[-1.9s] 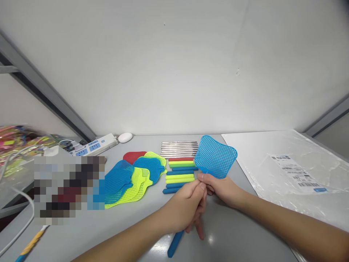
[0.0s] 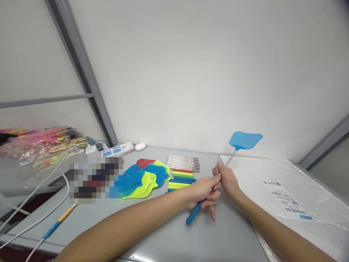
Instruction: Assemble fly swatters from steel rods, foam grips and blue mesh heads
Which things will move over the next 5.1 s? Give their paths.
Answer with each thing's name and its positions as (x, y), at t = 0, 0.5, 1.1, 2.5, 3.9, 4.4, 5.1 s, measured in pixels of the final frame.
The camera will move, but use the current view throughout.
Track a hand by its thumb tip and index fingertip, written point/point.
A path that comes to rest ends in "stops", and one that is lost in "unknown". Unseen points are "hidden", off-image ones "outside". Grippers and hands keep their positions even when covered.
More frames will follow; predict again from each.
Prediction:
blue telescopic fly swatter: (222, 171) (220, 172) (217, 179) (222, 161) outside outside (274, 235)
left hand: (222, 174)/(217, 188) (197, 190)/(188, 205) (196, 195)/(188, 209) (167, 175)/(164, 185) outside outside (88, 185)/(90, 192)
right hand: (218, 162)/(221, 179) (228, 153)/(229, 170) (196, 182)/(205, 200) (231, 150)/(239, 166) outside outside (282, 209)/(286, 246)

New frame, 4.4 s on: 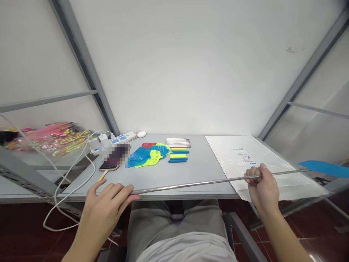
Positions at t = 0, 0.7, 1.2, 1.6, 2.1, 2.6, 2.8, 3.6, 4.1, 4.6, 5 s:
blue telescopic fly swatter: (232, 179) (221, 150) (207, 168) (211, 183) (219, 184) (218, 183) (216, 184) (214, 178) (208, 181) (199, 178) (195, 180)
left hand: (135, 194)/(130, 192) (119, 153)/(123, 155) (127, 180)/(134, 179) (135, 187)/(143, 188) (162, 187)/(169, 189) (149, 186)/(158, 186) (143, 186)/(153, 185) (145, 177)/(153, 180) (144, 180)/(152, 181) (140, 177)/(148, 179) (169, 176)/(177, 180)
right hand: (261, 163)/(264, 181) (226, 141)/(228, 156) (224, 160)/(221, 174) (225, 176)/(225, 190) (213, 177)/(211, 193) (219, 177)/(219, 194) (227, 176)/(226, 193) (227, 171)/(228, 186) (222, 172)/(219, 188) (237, 173)/(222, 166) (211, 175)/(198, 164)

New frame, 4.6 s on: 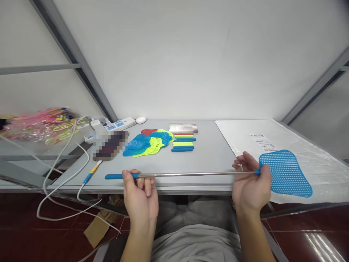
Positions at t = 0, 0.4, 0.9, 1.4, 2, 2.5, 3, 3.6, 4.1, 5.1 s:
blue telescopic fly swatter: (210, 173) (203, 176) (216, 170) (215, 164) (210, 141) (217, 138) stops
blue foam grip: (182, 150) (182, 150) (182, 150) (182, 150) (182, 150) (182, 150) (182, 150) (181, 152) (180, 154) (184, 158)
left hand: (130, 171)/(141, 173) (168, 171)/(179, 175) (168, 168)/(176, 176) (208, 190)/(210, 180) (218, 155)/(218, 153) (226, 148)/(224, 146) (228, 146)/(226, 145) (190, 153)/(193, 153) (178, 159)/(182, 158) (174, 161)/(178, 159)
right hand: (264, 167)/(241, 156) (226, 169)/(208, 154) (227, 161)/(211, 150) (221, 149)/(209, 143) (224, 159)/(227, 153) (230, 157)/(235, 151) (232, 155)/(233, 149) (225, 160)/(227, 152) (203, 151)/(202, 144) (180, 120)/(181, 122)

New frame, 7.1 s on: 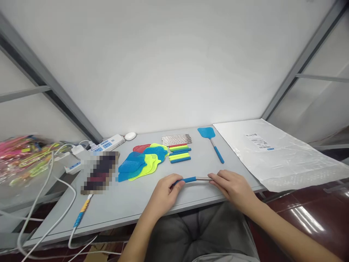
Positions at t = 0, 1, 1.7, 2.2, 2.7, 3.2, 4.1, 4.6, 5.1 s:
blue foam grip: (184, 181) (181, 187) (171, 183) (118, 211) (118, 211) (143, 179) (179, 185) (179, 185) (183, 171)
telescopic steel rod: (204, 179) (200, 184) (183, 177) (110, 188) (111, 187) (144, 163) (193, 174) (191, 173) (195, 162)
blue mesh swatter head: (134, 162) (134, 162) (134, 162) (132, 167) (133, 164) (195, 143) (216, 155) (214, 155) (219, 146)
left hand: (183, 179)/(185, 182) (166, 165)/(178, 168) (168, 163)/(176, 171) (113, 191)/(124, 196) (112, 192)/(123, 196) (145, 171)/(152, 178) (188, 181)/(188, 179) (186, 181)/(187, 182) (191, 167)/(191, 173)
right hand: (213, 182)/(208, 176) (206, 185)/(205, 185) (184, 177)/(188, 180) (135, 171)/(132, 157) (130, 169)/(130, 165) (195, 140)/(195, 147) (214, 158)/(213, 170) (210, 158)/(213, 167) (214, 149)/(217, 159)

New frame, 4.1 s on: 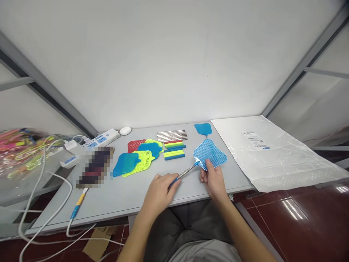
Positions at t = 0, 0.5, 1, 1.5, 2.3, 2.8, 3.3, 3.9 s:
blue foam grip: (171, 184) (171, 183) (176, 170) (190, 167) (174, 194) (158, 221) (159, 214) hidden
telescopic steel rod: (185, 173) (184, 172) (188, 162) (199, 156) (176, 181) (186, 174) (195, 168) (196, 161)
blue mesh swatter head: (210, 154) (206, 153) (212, 143) (218, 132) (194, 151) (195, 151) (219, 137) (226, 129)
left hand: (179, 181)/(181, 178) (178, 180)/(180, 181) (184, 166)/(184, 172) (198, 159)/(195, 166) (174, 185)/(176, 202) (182, 173)/(187, 185) (188, 176)/(189, 189) (186, 171)/(184, 180)
right hand: (207, 159)/(205, 170) (203, 159)/(205, 168) (207, 150)/(210, 160) (207, 142)/(213, 152) (178, 166)/(182, 183) (184, 167)/(173, 167) (203, 152)/(194, 158) (198, 153)/(194, 161)

